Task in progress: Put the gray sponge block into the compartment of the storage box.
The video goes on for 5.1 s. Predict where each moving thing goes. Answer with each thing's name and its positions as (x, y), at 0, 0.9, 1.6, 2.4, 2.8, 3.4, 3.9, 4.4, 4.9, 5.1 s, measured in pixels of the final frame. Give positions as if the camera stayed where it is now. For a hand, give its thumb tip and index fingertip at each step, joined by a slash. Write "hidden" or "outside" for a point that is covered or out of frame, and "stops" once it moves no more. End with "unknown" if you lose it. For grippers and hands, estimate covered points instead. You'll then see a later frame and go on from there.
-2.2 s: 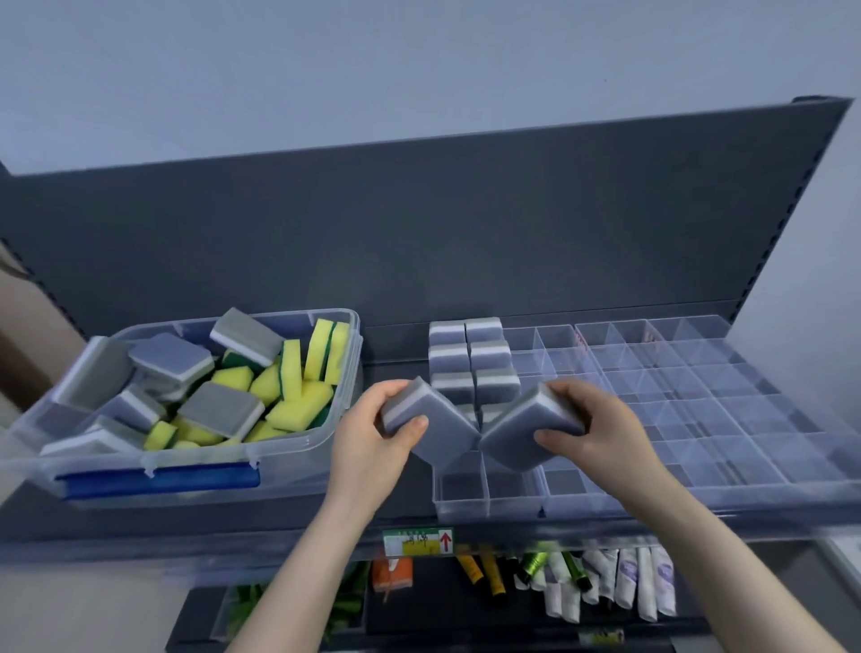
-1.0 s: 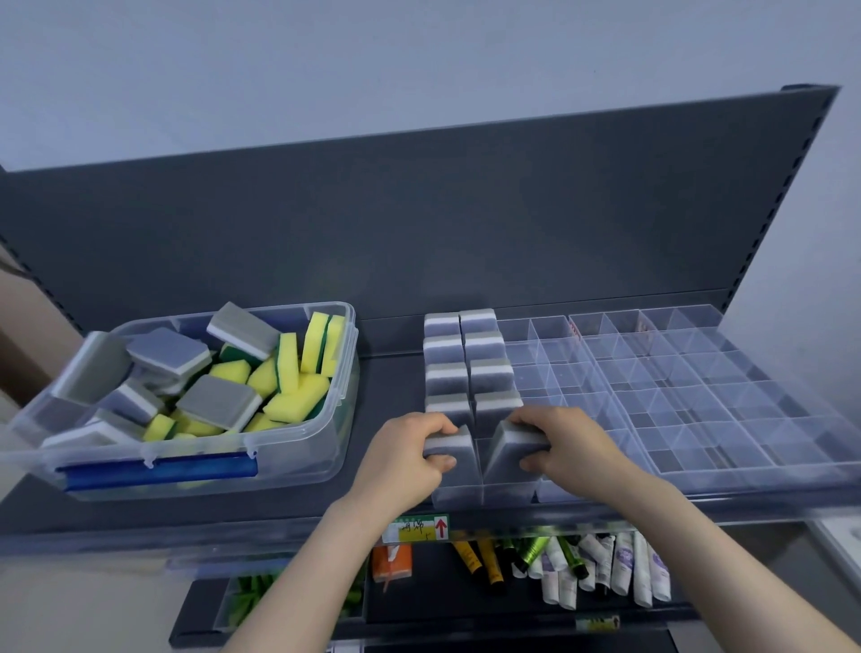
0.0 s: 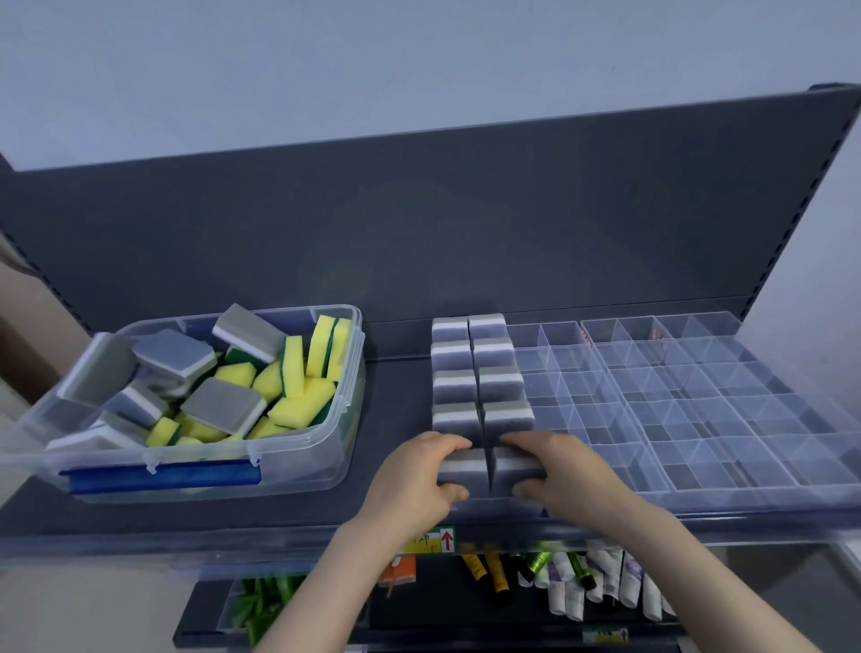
gray sponge block: (223, 407) (223, 407) (234, 403) (218, 363) (222, 358) (211, 350) (227, 343) (357, 343) (547, 319) (594, 316)
gray sponge block: (174, 354) (174, 354) (174, 354) (174, 354) (201, 359) (162, 356) (194, 356) (282, 335) (442, 311) (487, 309)
left hand: (469, 480)/(472, 433) (222, 380)/(231, 352) (219, 402)/(254, 388) (176, 343)/(176, 322) (189, 348)/(171, 323) (135, 342)/(122, 330) (183, 336)/(180, 340) (268, 315)/(273, 301) (432, 300)/(428, 271) (481, 291)/(474, 271)
right hand: (515, 477)/(497, 431) (311, 378)/(303, 349) (257, 389)/(259, 363) (231, 365)/(242, 330) (234, 361)/(246, 328) (229, 353)/(231, 319) (242, 350)/(246, 313) (368, 351)/(379, 315) (557, 326)/(559, 292) (603, 324)/(606, 292)

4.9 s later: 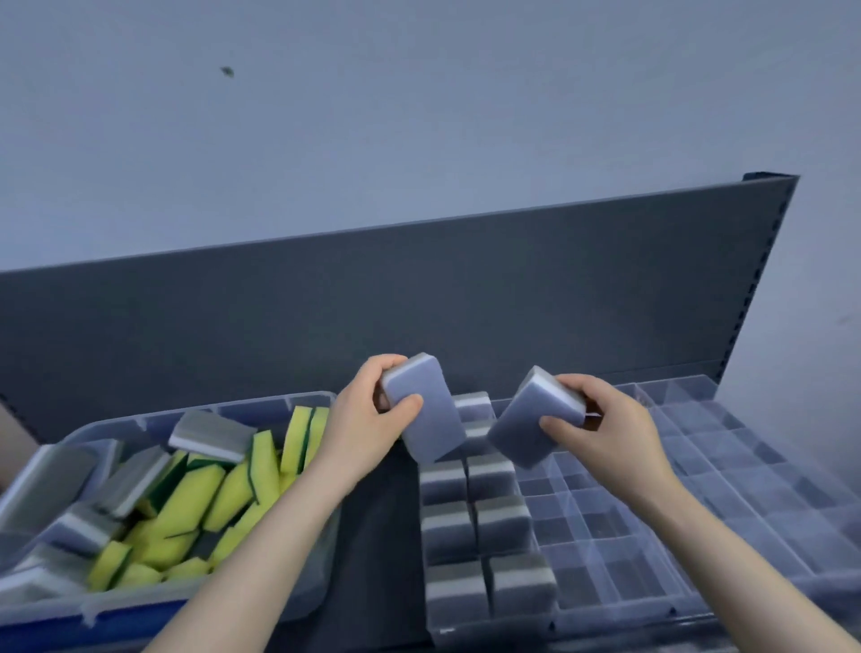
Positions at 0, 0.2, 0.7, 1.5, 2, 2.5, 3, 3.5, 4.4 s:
gray sponge block: (535, 417) (581, 409) (605, 391) (571, 379) (564, 389) (553, 397) (547, 406) (548, 406) (553, 398)
gray sponge block: (425, 408) (479, 401) (517, 371) (520, 370) (522, 390) (525, 402) (524, 406) (525, 405) (517, 404)
left hand: (415, 399)/(409, 369) (465, 386)/(456, 365) (505, 370)/(501, 338) (514, 375)/(509, 354) (512, 393)/(514, 373) (511, 401)/(521, 391) (505, 407)/(515, 402) (502, 404)/(514, 405) (355, 473)/(333, 450)
right hand: (546, 422)/(545, 388) (592, 415)/(591, 383) (618, 396)/(611, 363) (587, 388)/(583, 364) (585, 392)/(564, 375) (569, 394)/(551, 390) (568, 401)/(543, 395) (570, 408)/(544, 387) (467, 424)/(454, 396)

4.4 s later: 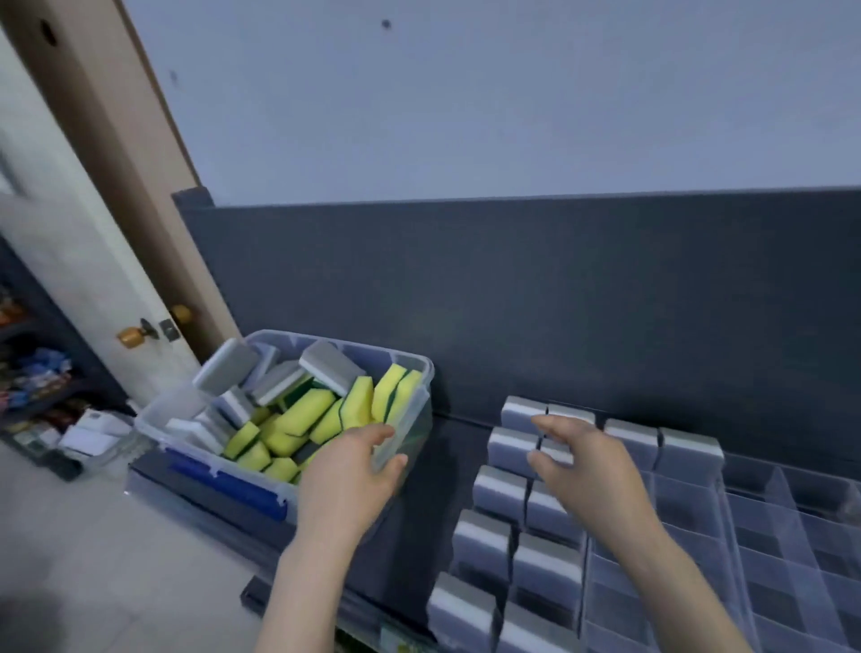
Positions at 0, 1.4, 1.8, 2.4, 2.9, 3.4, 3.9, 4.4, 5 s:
gray sponge block: (331, 366) (324, 360) (282, 354) (270, 358) (242, 341) (250, 345) (254, 349) (257, 353) (310, 346)
gray sponge block: hidden (318, 484) (318, 484) (311, 478) (285, 349) (324, 375) (322, 387) (297, 355) (365, 368)
left hand: (403, 449)/(394, 419) (315, 372)/(327, 354) (281, 352)/(274, 334) (272, 353)/(262, 337) (248, 345)/(233, 339) (254, 347)/(242, 337) (257, 348)/(240, 326) (259, 345)/(246, 325) (315, 345)/(299, 313)
right hand: (534, 446)/(532, 409) (322, 393)/(330, 368) (298, 461)/(306, 437) (305, 483)/(316, 465) (304, 359)/(298, 339) (308, 387)/(316, 386) (316, 380)/(317, 382) (307, 351)/(313, 330) (385, 369)/(391, 345)

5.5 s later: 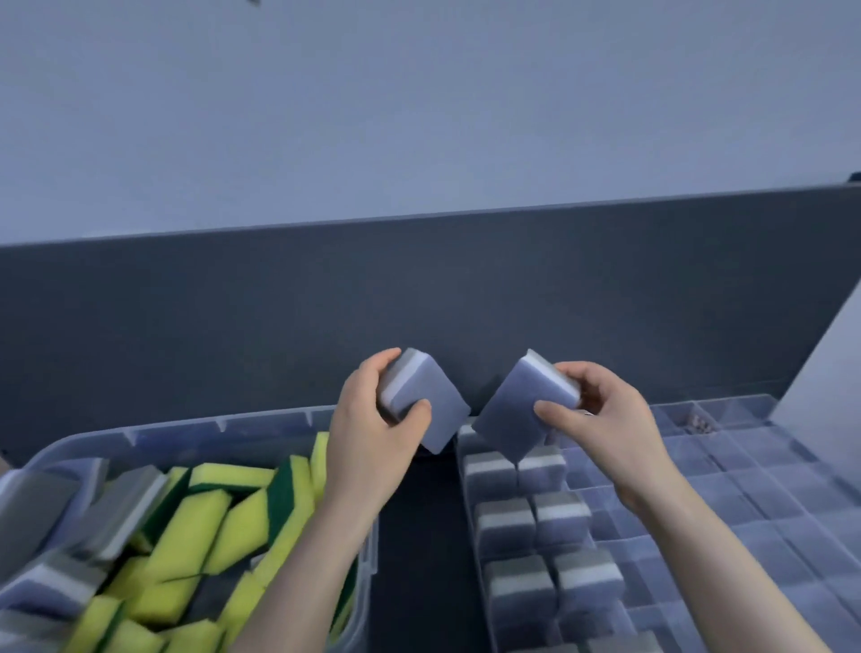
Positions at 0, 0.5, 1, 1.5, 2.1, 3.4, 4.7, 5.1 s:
gray sponge block: (425, 399) (565, 395) (593, 418) (605, 429) (603, 448) (594, 460) stops
gray sponge block: (525, 405) (649, 400) (671, 423) (669, 436) (656, 444) (642, 457) stops
gray sponge block: (121, 512) (121, 512) (121, 512) (121, 512) (121, 512) (121, 512) (121, 512) (136, 488)
left hand: (419, 402)/(400, 351) (559, 397)/(555, 369) (595, 417)/(582, 378) (598, 436)/(601, 408) (614, 456)/(607, 420) (590, 432)/(575, 399) (95, 511)/(102, 474) (114, 520)/(131, 470)
right hand: (541, 409)/(543, 379) (659, 406)/(667, 369) (672, 430)/(670, 399) (673, 447)/(665, 416) (662, 453)/(645, 426) (638, 436)/(616, 400) (195, 542)/(187, 497) (188, 523)/(182, 486)

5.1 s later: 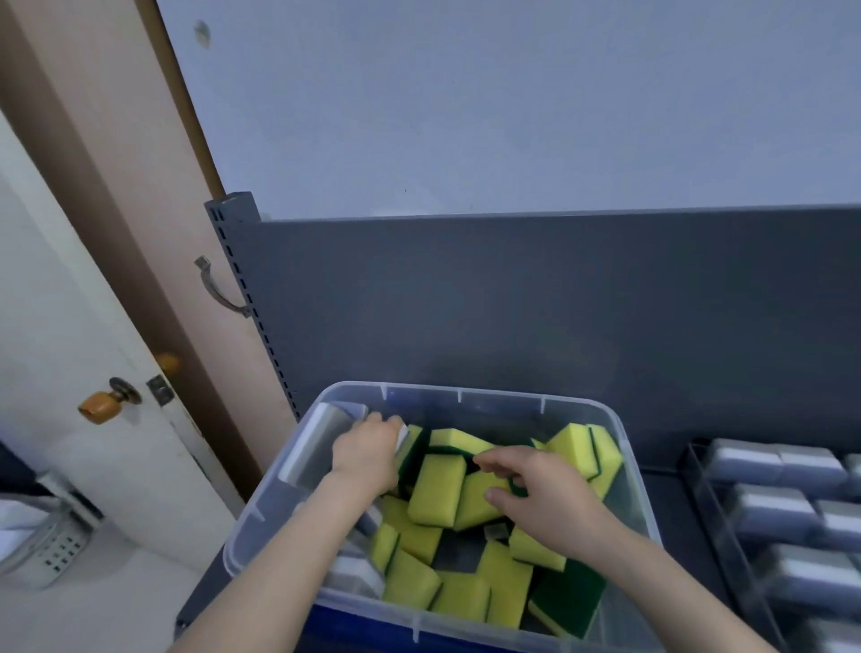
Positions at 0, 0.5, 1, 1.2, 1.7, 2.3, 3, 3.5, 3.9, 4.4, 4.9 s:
gray sponge block: (397, 438) (443, 442) (323, 411) (270, 394) (260, 407) (328, 413) (519, 452) (738, 467) outside outside outside
gray sponge block: (313, 444) (313, 444) (313, 444) (313, 444) (322, 465) (432, 423) (639, 468) (820, 483) outside outside outside
left hand: (387, 461)/(394, 421) (421, 456)/(419, 406) (321, 389)/(306, 371) (266, 370)/(248, 356) (254, 379)/(234, 369) (320, 388)/(308, 370) (509, 430)/(490, 394) (721, 443)/(695, 407) outside outside outside
right hand: (484, 484)/(470, 449) (461, 431)/(463, 404) (403, 443)/(393, 411) (360, 424)/(352, 397) (320, 418)/(340, 430) (449, 423)/(460, 401) (678, 502)/(694, 459) outside outside outside outside

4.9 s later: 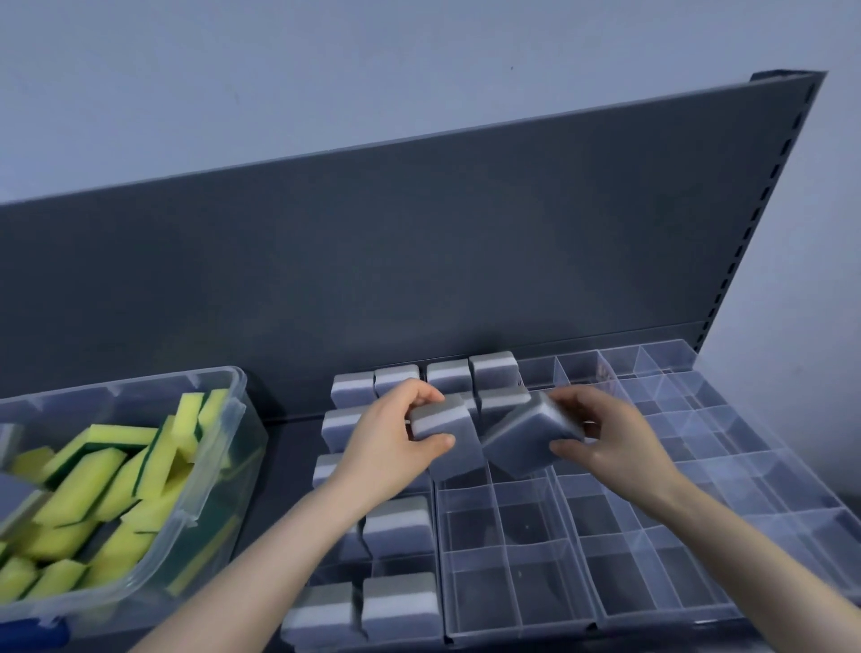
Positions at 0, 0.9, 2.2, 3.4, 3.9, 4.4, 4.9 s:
gray sponge block: (448, 436) (466, 455) hidden hidden hidden hidden hidden
gray sponge block: (13, 501) (13, 501) (13, 501) (13, 501) (27, 501) outside outside
left hand: (451, 436)/(445, 405) (459, 448)/(473, 417) (275, 453)/(278, 426) outside outside outside outside
right hand: (557, 450)/(541, 405) (539, 438)/(496, 412) (386, 427)/(374, 399) outside outside outside outside

